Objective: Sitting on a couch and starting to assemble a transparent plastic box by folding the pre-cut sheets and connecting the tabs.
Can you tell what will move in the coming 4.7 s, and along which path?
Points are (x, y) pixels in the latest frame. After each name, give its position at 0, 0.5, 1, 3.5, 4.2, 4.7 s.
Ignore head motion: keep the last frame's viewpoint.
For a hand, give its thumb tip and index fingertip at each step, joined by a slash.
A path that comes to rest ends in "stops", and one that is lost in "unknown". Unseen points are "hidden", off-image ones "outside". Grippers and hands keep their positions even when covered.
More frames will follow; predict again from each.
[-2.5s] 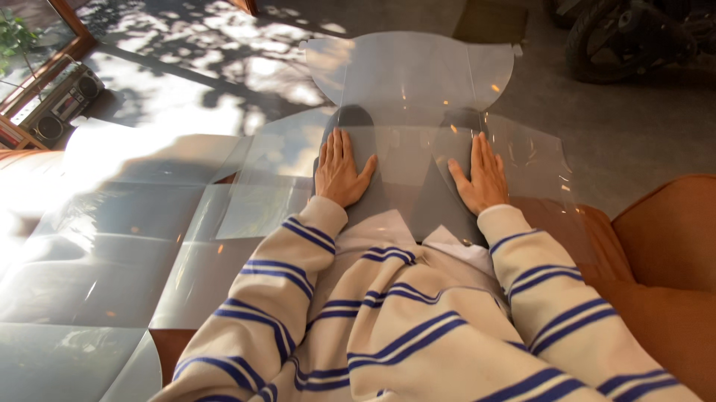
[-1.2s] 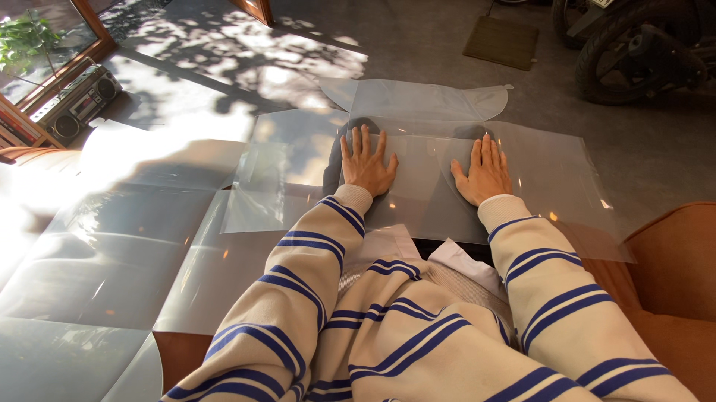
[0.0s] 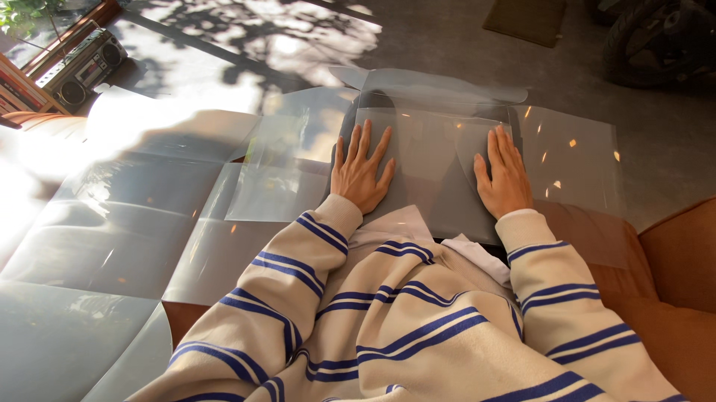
transparent pre-cut plastic box sheet: (431, 156) (431, 150) (437, 149) (467, 174) (445, 183) (454, 175)
left hand: (393, 166)/(392, 133) (392, 180)/(383, 142) (369, 176)/(366, 153) (332, 67)/(348, 61) (363, 144)/(383, 83) (311, 77)/(334, 76)
right hand: (480, 161)/(492, 138) (490, 165)/(501, 144) (614, 200)/(631, 203) (520, 299)/(495, 336) (439, 234)/(452, 157) (430, 188)/(434, 158)

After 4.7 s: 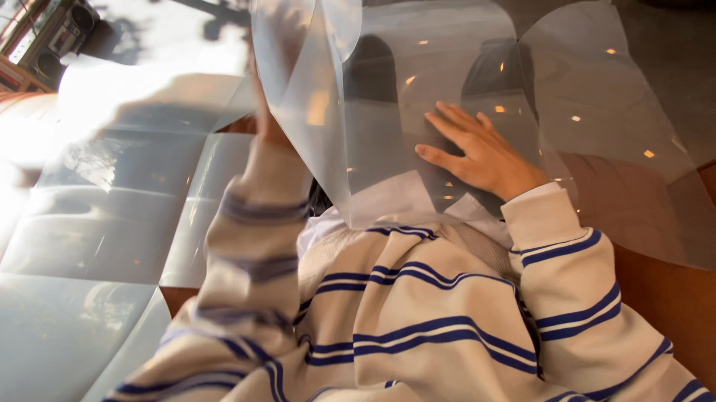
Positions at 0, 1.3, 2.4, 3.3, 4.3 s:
transparent pre-cut plastic box sheet: (447, 140) (454, 98) (437, 77) (444, 71) (433, 78)
left hand: (268, 33)/(295, 30) (448, 213)/(452, 161) (406, 147)/(416, 126) (418, 124)/(428, 95) (432, 149)/(442, 121)
right hand: (422, 156)/(428, 119) (414, 128)/(421, 97) (430, 152)/(433, 126) (482, 125)/(462, 111) (487, 126)/(469, 129)

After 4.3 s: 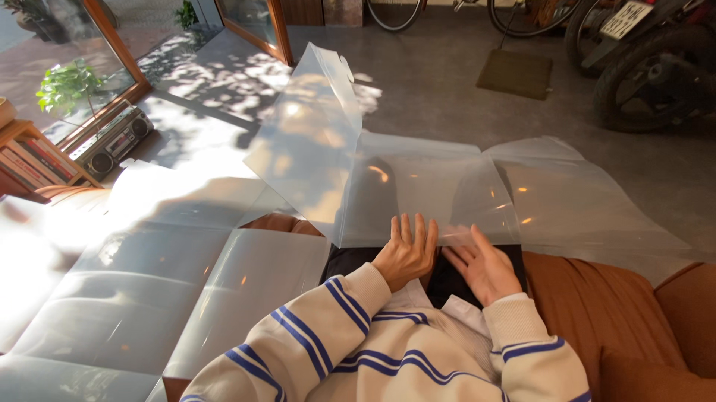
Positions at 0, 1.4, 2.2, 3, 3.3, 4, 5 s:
transparent pre-cut plastic box sheet: (427, 192) (431, 193) (432, 197) (455, 196) (443, 194) (439, 201) (450, 198)
left hand: (430, 250)/(436, 226) (412, 231)/(409, 225) (412, 232)/(404, 222) (451, 159)/(445, 111) (427, 156)/(411, 156) (417, 158)/(420, 175) (431, 213)/(416, 220)
right hand: (474, 232)/(460, 233) (496, 239)/(485, 220) (502, 244)/(484, 222) (496, 244)/(485, 226) (495, 247)/(483, 225) (492, 247)/(482, 226) (573, 240)/(591, 210)

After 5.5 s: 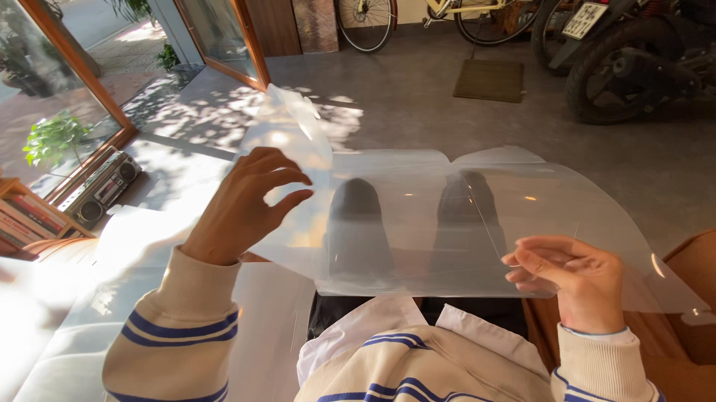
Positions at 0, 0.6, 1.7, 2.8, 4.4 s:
transparent pre-cut plastic box sheet: (420, 229) (409, 228) (406, 226) (407, 223) (500, 258)
left hand: (313, 200)/(308, 192) (302, 203)/(312, 201) (338, 202)/(346, 206) (327, 194)/(348, 202) (447, 227)/(443, 209)
right hand: (517, 258)/(519, 249) (525, 245)/(528, 242) (510, 232)/(514, 225) (524, 224)/(514, 225) (606, 399)/(621, 399)

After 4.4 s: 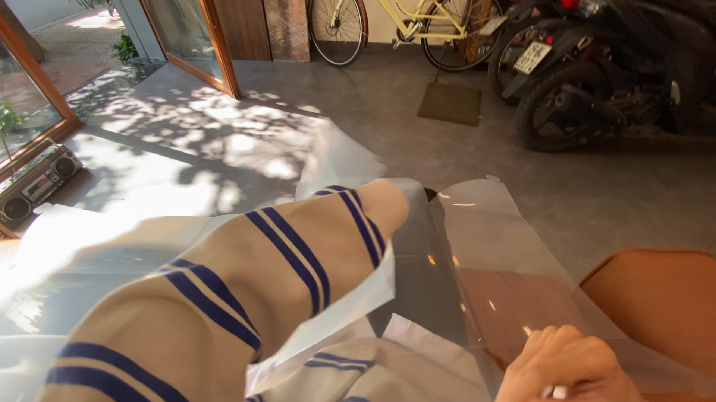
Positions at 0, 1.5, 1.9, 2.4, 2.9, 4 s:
transparent pre-cut plastic box sheet: (442, 274) (370, 262) (353, 266) (353, 259) (344, 257) (338, 252)
left hand: (398, 241)/(395, 223) (228, 275)/(239, 267) (281, 261)/(301, 257) (277, 257)/(293, 253) (264, 252)/(300, 257) (286, 259)/(287, 291)
right hand: outside (495, 250)/(483, 265) (486, 253)/(473, 260) (492, 275)/(486, 271) (489, 266)/(483, 268) (536, 242)/(525, 247)

